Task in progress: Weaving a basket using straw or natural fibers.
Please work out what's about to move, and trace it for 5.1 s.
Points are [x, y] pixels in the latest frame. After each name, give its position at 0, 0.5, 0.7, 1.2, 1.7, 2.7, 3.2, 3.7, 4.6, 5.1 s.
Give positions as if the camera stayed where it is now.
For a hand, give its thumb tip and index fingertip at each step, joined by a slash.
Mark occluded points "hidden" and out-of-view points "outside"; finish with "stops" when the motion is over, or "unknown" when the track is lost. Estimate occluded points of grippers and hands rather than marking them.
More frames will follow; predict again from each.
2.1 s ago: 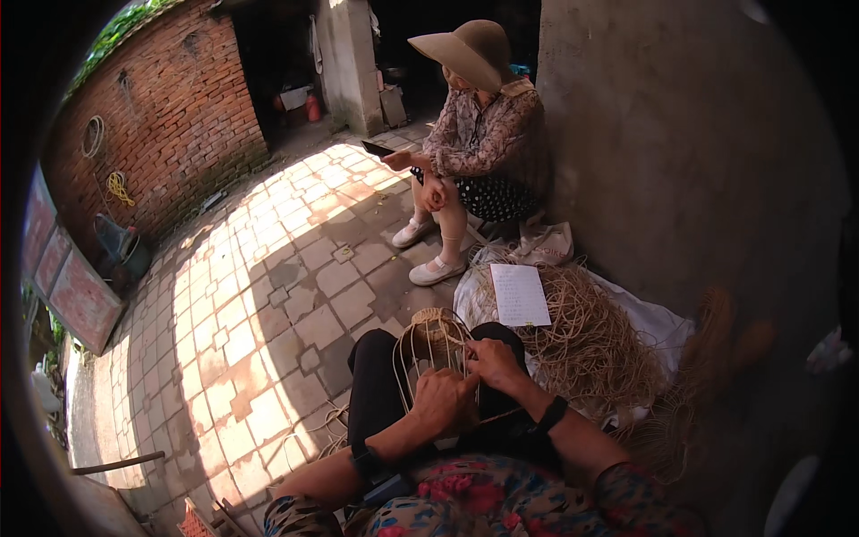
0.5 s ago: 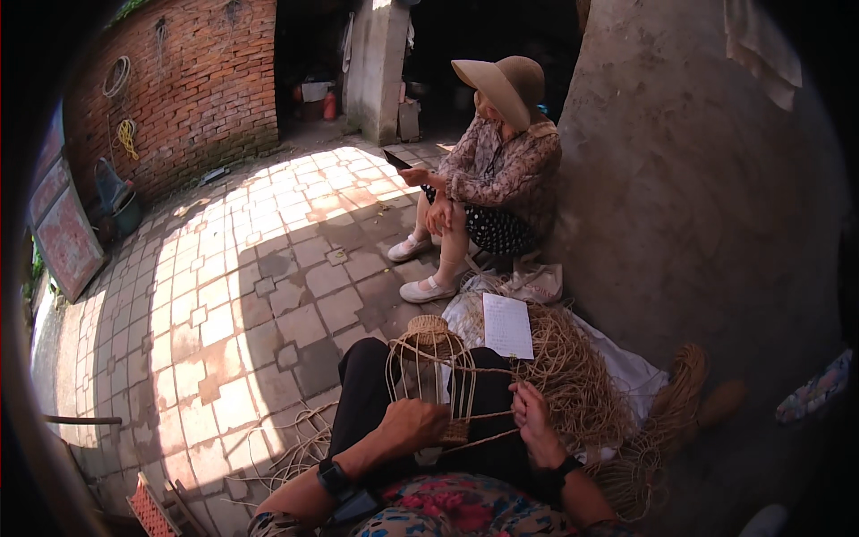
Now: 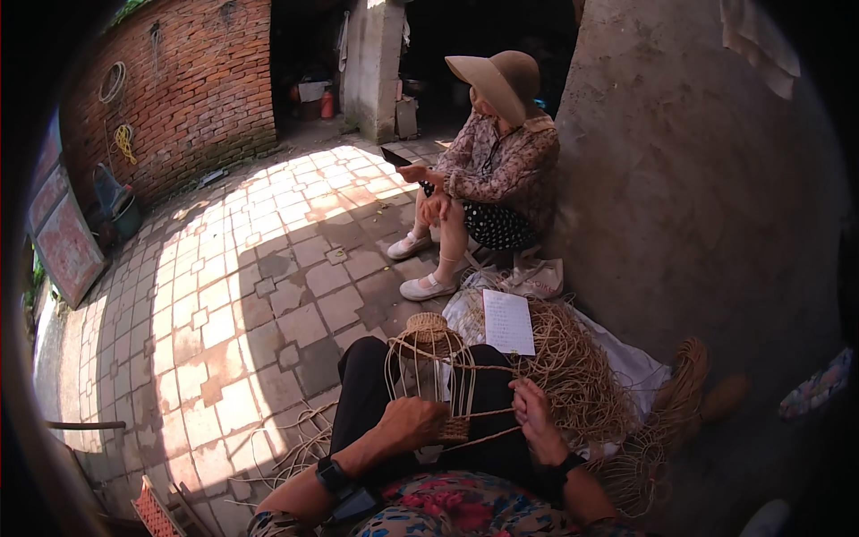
twisted straw weaving cord: [507, 371] [548, 365] [559, 367] [465, 356] [483, 415] [466, 354] [465, 382] [473, 358] [497, 380] [465, 362]
left hand: [442, 421]/[437, 418] [439, 423]/[436, 420] [435, 424]/[435, 420] [436, 429]/[435, 422] [424, 431]/[426, 424] [444, 407]/[446, 400] [435, 423]/[431, 412] [457, 409]/[452, 406] [436, 432]/[427, 416] [447, 425]/[448, 406]
right hand: [519, 383]/[513, 387] [632, 377]/[630, 382] [640, 371]/[642, 373] [480, 369]/[487, 353] [506, 412]/[495, 412] [451, 373]/[452, 372] [477, 397]/[468, 389] [487, 360]/[483, 361] [557, 392]/[540, 375] [490, 370]/[498, 347]

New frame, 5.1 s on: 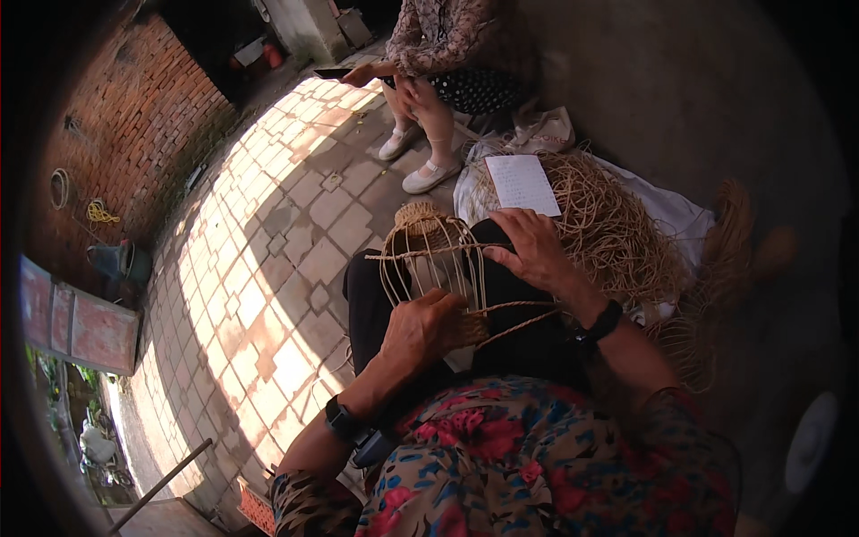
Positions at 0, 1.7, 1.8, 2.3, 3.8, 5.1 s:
partly woven straw basket: [431, 271] [442, 288] [442, 288] [436, 290] [439, 291] [439, 272]
twisted straw weaving cord: [470, 247] [473, 266] [460, 331] [478, 266] [460, 272] [444, 253]
left hand: [462, 326]/[457, 305] [436, 316]/[439, 308] [437, 318]/[439, 309] [449, 323]/[435, 326] [437, 317]/[427, 309] [434, 300]/[434, 293]
right hand: [500, 249]/[502, 220] [467, 332]/[468, 320] [467, 340]/[468, 327] [479, 263]/[472, 264] [476, 277]/[471, 264] [451, 245]/[453, 237]

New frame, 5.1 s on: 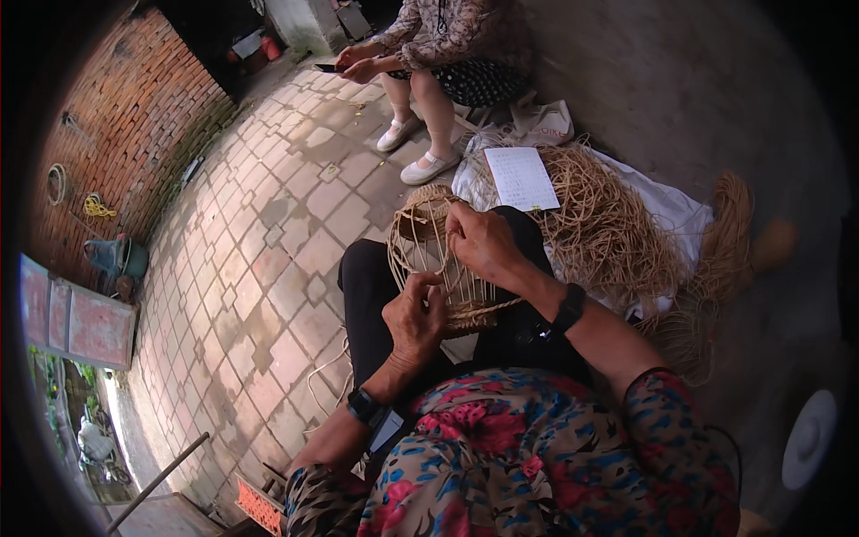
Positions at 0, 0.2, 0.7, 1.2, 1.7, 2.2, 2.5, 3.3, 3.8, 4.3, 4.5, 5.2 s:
partly woven straw basket: [439, 260] [433, 267] [433, 266] [433, 267] [439, 271] [438, 283] [435, 287] [433, 269] [432, 268] [434, 268] [438, 274] [437, 276]
twisted straw weaving cord: [444, 242] [460, 272] [506, 254] [518, 302] [502, 271] [478, 228] [454, 241] [509, 241] [524, 287] [538, 290] [501, 297] [510, 273]
left hand: [434, 289]/[434, 281] [423, 298]/[421, 291] [433, 301]/[426, 292] [432, 298]/[426, 284] [445, 309]/[448, 294] [458, 306]/[441, 307] [455, 302]/[446, 292] [461, 341]/[446, 316] [443, 315]/[447, 311] [446, 312]/[447, 318] [434, 310]/[436, 317] [440, 326]/[439, 322]
right hand: [451, 234]/[453, 226] [477, 279]/[466, 265] [550, 224]/[551, 202] [592, 226]/[594, 218] [510, 266]/[487, 277] [462, 254]/[464, 256] [453, 273]/[456, 268] [540, 263]/[533, 267] [621, 214]/[634, 213] [484, 331]/[489, 327] [506, 323]/[503, 313] [509, 266]/[489, 284]

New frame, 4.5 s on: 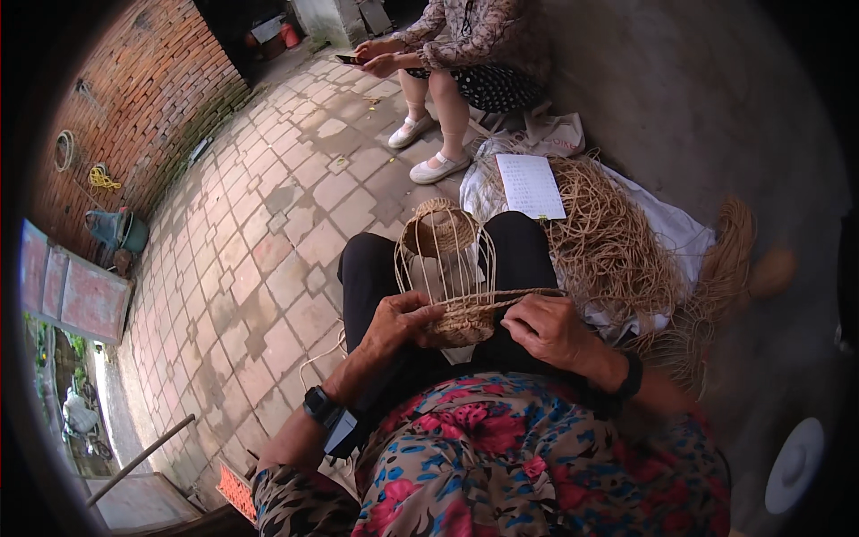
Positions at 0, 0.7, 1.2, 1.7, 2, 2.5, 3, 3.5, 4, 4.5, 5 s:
twisted straw weaving cord: [507, 301] [518, 278] [509, 250] [471, 227] [513, 258] [461, 243] [457, 261] [526, 248] [503, 301] [497, 274] [436, 243]
left hand: [439, 309]/[439, 315] [443, 325]/[442, 321] [451, 303]/[449, 298] [452, 304]/[448, 286] [459, 295]/[462, 278] [456, 295]/[461, 282] [427, 299]/[424, 295] [426, 303]/[422, 292] [468, 306]/[478, 286] [448, 302]/[442, 309] [444, 305]/[432, 313]
right hand: [510, 327]/[508, 317] [518, 271]/[497, 287] [505, 248]/[498, 256] [464, 269]/[466, 265] [518, 288]/[521, 292] [469, 254]/[472, 249] [469, 264]/[466, 249] [573, 253]/[570, 243] [518, 304]/[517, 318] [506, 263]/[500, 267] [444, 262]/[442, 254]

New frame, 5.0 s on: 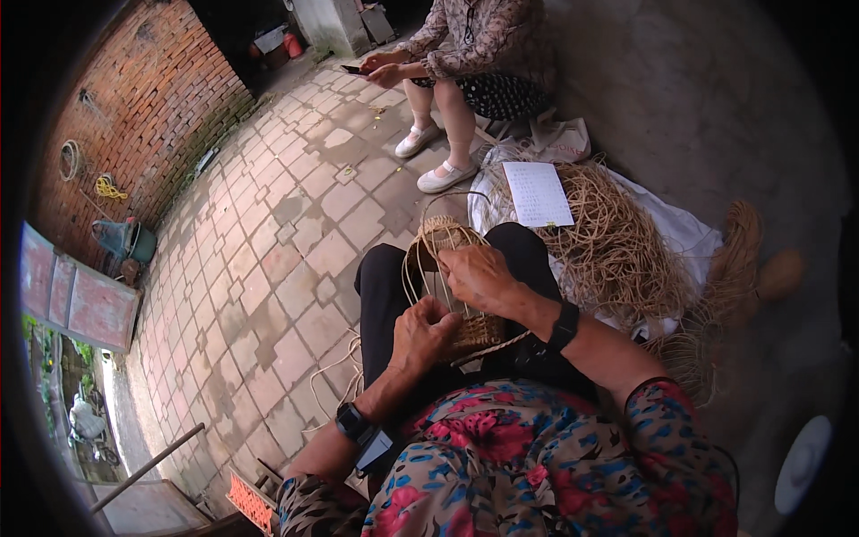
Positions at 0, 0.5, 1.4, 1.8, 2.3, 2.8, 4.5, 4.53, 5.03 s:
twisted straw weaving cord: [446, 255] [527, 261] [497, 235] [456, 259] [528, 265] [471, 264] [486, 303] [488, 295] [503, 302]
left hand: [455, 317]/[443, 324] [452, 299]/[450, 283] [461, 306]/[446, 311] [462, 308]/[451, 311] [462, 293]/[469, 284] [466, 303]/[475, 290] [463, 308]/[472, 284] [458, 305]/[467, 282] [459, 321]/[460, 306]
right hand: [453, 273]/[452, 266] [539, 285]/[534, 290] [483, 251]/[478, 249] [469, 270]/[469, 257] [534, 297]/[529, 302] [477, 274]/[484, 274] [490, 311]/[487, 294] [489, 305]/[486, 292] [527, 291]/[521, 301]

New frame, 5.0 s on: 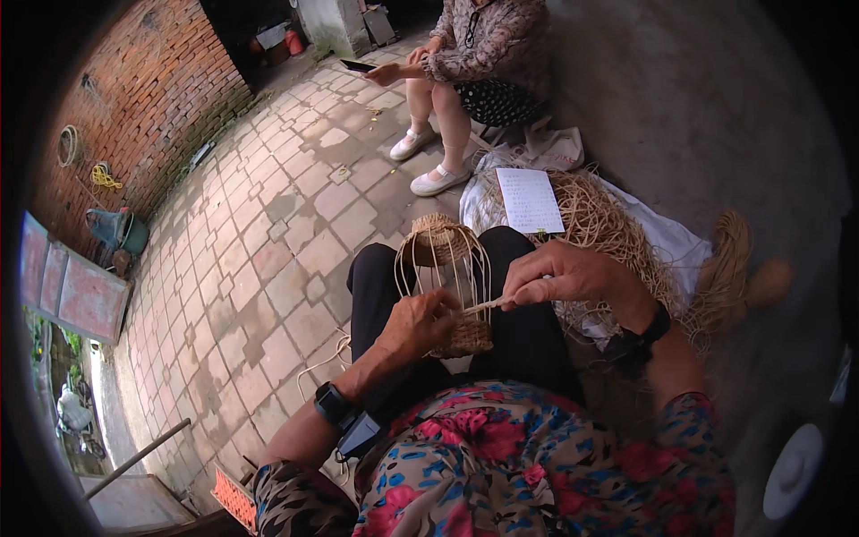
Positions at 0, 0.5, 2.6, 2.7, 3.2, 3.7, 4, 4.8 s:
twisted straw weaving cord: [494, 303] [483, 251] [490, 268] [479, 260] [468, 270] [485, 313] [519, 284] [523, 286]
left hand: [449, 322]/[450, 307] [454, 322]/[450, 314] [468, 305]/[477, 290] [468, 302]/[475, 289] [429, 306]/[429, 290] [436, 313]/[434, 300] stops
right hand: [518, 293]/[511, 303] [474, 264]/[468, 263] [490, 256]/[495, 257] [479, 259]/[480, 259] [475, 261]/[478, 254] [501, 320]/[502, 312] [524, 269]/[533, 263] [568, 295]/[571, 290]

